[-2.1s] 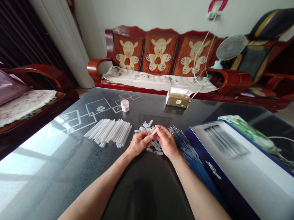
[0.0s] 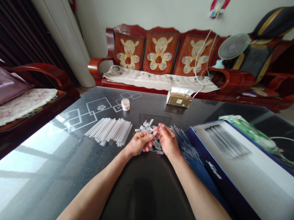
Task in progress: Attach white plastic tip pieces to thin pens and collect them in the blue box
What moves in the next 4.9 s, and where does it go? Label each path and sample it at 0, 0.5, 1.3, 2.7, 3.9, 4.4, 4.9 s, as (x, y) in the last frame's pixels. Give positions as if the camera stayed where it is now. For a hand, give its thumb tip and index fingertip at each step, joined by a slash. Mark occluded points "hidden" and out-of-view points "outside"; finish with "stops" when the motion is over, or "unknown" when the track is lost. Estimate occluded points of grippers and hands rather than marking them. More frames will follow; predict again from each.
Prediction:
translucent white pen barrel: (145, 143) (141, 137) (127, 131) (111, 125) hidden hidden hidden
translucent white pen: hidden hidden hidden hidden (210, 137) (178, 135) (154, 133)
left hand: (154, 134)/(152, 140) (146, 128)/(147, 131) (132, 120)/(133, 123) (119, 117)/(121, 116) (146, 133)/(147, 131) (150, 138)/(151, 132) (149, 138)/(154, 132)
right hand: (163, 126)/(161, 124) (159, 135)/(155, 132) (158, 135)/(155, 132) (159, 135)/(155, 133) (198, 139)/(200, 143) (180, 124)/(188, 110) (165, 133)/(165, 129)

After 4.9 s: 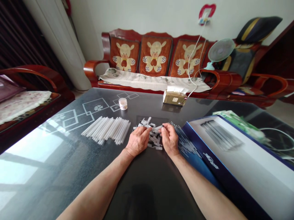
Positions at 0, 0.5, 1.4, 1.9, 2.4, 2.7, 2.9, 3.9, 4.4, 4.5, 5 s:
translucent white pen: (153, 130) (147, 131) (139, 143) (138, 140) (137, 141) stops
left hand: (148, 134)/(152, 129) (153, 133)/(156, 127) (149, 141)/(150, 141) (150, 138)/(149, 135) (149, 137)/(149, 137) (150, 137)/(148, 136) (149, 136)/(147, 136) stops
right hand: (163, 129)/(163, 125) (160, 128)/(160, 129) (154, 137)/(154, 137) (154, 134)/(154, 136) (154, 134)/(153, 135) (153, 134)/(152, 134) (154, 133)/(152, 131) (153, 133)/(151, 134) stops

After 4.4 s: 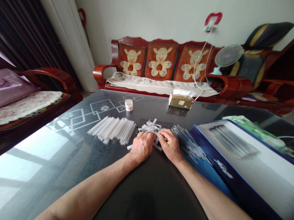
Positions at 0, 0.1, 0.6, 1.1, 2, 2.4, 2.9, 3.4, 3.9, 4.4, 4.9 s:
translucent white pen: (141, 141) (140, 141) (140, 141) (140, 142) (140, 142) (140, 141) (140, 142) (137, 143) (138, 143) (138, 143) (154, 150)
thin pen refill: hidden hidden hidden hidden hidden hidden (157, 136) (158, 136) (187, 139) hidden hidden
small white plastic pen cap: (130, 147) (129, 147) (129, 148) (129, 148) (129, 148) (129, 146) (129, 146) (126, 147) (128, 146) (128, 147) (147, 140)
left hand: (154, 137)/(152, 139) (154, 137)/(152, 139) (154, 137)/(151, 140) (154, 137)/(152, 139) (154, 137)/(152, 139) (154, 137)/(152, 138) (156, 139)/(156, 135) (154, 139)/(153, 140) (155, 139)/(154, 136) (155, 139)/(154, 137) (165, 153)/(170, 152)
right hand: (159, 134)/(157, 135) (159, 135)/(156, 134) (159, 135)/(157, 135) (160, 135)/(157, 134) (159, 135)/(157, 135) (161, 135)/(158, 132) (164, 133)/(162, 134) (158, 140)/(151, 134) (184, 137)/(181, 137) (180, 142)/(179, 140) (180, 139)/(181, 138)

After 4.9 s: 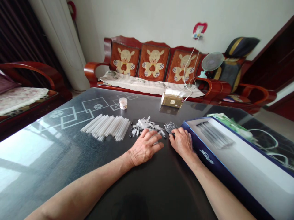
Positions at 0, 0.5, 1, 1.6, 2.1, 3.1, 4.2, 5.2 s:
translucent white pen: (148, 144) (163, 134) (148, 132) (146, 134) (147, 134) (143, 140) (145, 136) (92, 119)
small white plastic pen cap: (142, 135) (163, 126) (157, 130) (155, 131) (155, 127) (166, 127) hidden hidden
left hand: (158, 146)/(163, 145) (161, 155)/(167, 152) (148, 134)/(151, 130) (153, 134)/(153, 136) (152, 133)/(150, 134) (155, 132)/(154, 139) (152, 132)/(152, 134) (99, 116)/(98, 116)
right hand: (172, 134)/(172, 134) (165, 122)/(162, 124) (161, 127)/(161, 128) (158, 129)/(157, 129) (161, 125)/(156, 125) (169, 123)/(166, 123) (156, 132)/(157, 129) (156, 132)/(157, 131)

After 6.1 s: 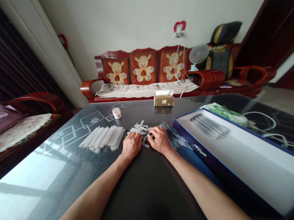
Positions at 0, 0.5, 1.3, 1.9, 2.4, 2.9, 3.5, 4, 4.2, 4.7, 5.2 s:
translucent white pen: hidden hidden (202, 128) (202, 123) (157, 128) (145, 130) (132, 137) stops
left hand: (141, 136)/(140, 138) (141, 136)/(140, 139) (141, 136)/(141, 139) (141, 136)/(141, 138) (145, 141)/(144, 131) (140, 136)/(143, 130) (142, 136)/(143, 130) (144, 136)/(143, 133) stops
right hand: (148, 135)/(149, 134) (161, 119)/(155, 117) (196, 130)/(197, 129) (198, 120)/(197, 120) (154, 124)/(155, 120) (156, 125)/(155, 125) (147, 132)/(147, 133) (145, 134)/(144, 134) stops

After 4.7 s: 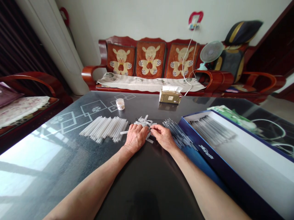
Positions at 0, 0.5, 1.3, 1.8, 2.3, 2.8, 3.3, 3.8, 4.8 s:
thin pen refill: hidden hidden hidden hidden hidden hidden hidden (155, 127) (173, 131)
right hand: (151, 130)/(150, 128) (151, 129)/(149, 129) (151, 130)/(150, 127) (152, 131)/(150, 127) (152, 128)/(151, 126) (154, 129)/(152, 127) (152, 131)/(150, 129) (166, 122)/(165, 122) (171, 130)/(169, 129)

